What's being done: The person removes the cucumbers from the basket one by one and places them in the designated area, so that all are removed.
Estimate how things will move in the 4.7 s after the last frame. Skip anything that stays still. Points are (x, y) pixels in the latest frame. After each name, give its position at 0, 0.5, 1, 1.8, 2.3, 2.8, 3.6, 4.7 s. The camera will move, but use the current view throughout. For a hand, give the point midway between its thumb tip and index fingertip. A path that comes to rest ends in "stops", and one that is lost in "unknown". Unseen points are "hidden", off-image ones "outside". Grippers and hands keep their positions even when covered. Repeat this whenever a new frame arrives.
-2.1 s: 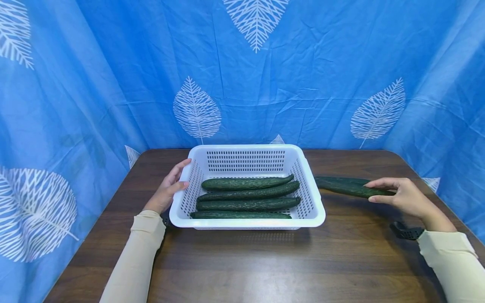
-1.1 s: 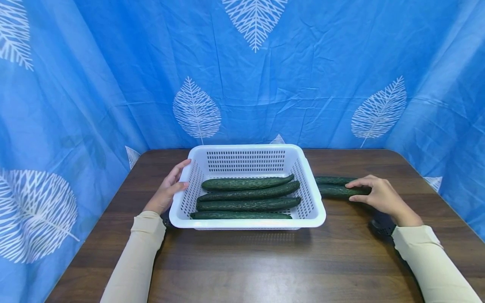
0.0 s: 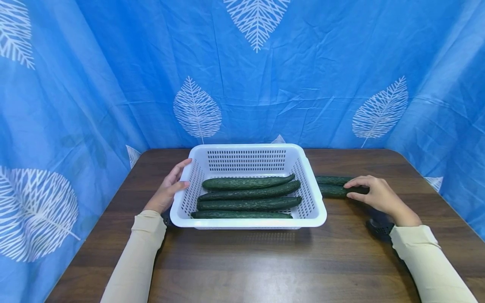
right hand: (349, 192) (342, 191) (338, 190) (320, 187) (306, 182) (294, 169) (276, 168) (259, 166)

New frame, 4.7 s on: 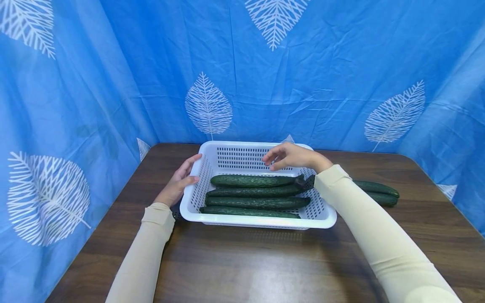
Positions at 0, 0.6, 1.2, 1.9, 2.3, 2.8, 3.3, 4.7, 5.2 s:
right hand: (269, 166) (263, 166) (258, 171) (256, 179) (254, 181) (252, 182) (252, 182) (251, 177) (251, 177)

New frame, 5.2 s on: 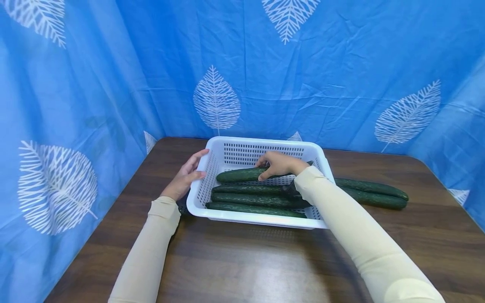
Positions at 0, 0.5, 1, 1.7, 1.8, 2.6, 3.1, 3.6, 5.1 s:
thick green cucumber: (264, 173) (264, 170) (268, 166) (276, 165) (278, 165) (300, 167) (316, 170) (331, 175) (379, 189)
right hand: (258, 175) (259, 170) (261, 167) (273, 165) (275, 166) (299, 166) (315, 169) (329, 176) (378, 189)

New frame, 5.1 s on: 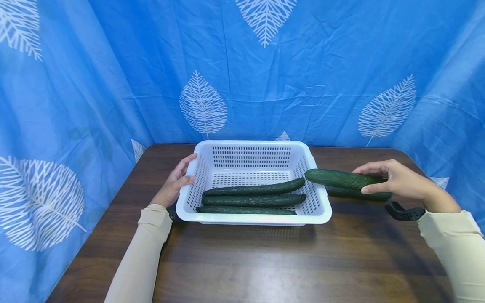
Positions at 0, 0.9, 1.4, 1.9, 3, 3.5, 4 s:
thick green cucumber: (362, 183) (378, 194) (374, 199) (369, 204) (362, 201) stops
right hand: (361, 183) (382, 194) (374, 201) (361, 204) (354, 202) stops

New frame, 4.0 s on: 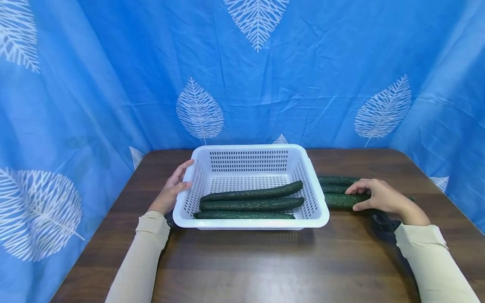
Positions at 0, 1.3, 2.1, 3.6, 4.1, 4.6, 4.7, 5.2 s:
right hand: (352, 202) (351, 198) (347, 192) (313, 182) (298, 181) (288, 180) (286, 180) (276, 178)

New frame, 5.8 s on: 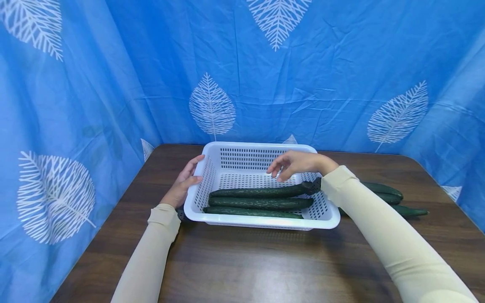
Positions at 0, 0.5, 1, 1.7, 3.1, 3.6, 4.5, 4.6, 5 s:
slender curved cucumber: (262, 193) (262, 193) (262, 193) (262, 193) (260, 160) (273, 154) (317, 156) (320, 157) (336, 162)
right hand: (275, 178) (271, 182) (266, 188) (262, 194) (267, 160) (280, 154) (323, 158) (327, 159) (346, 164)

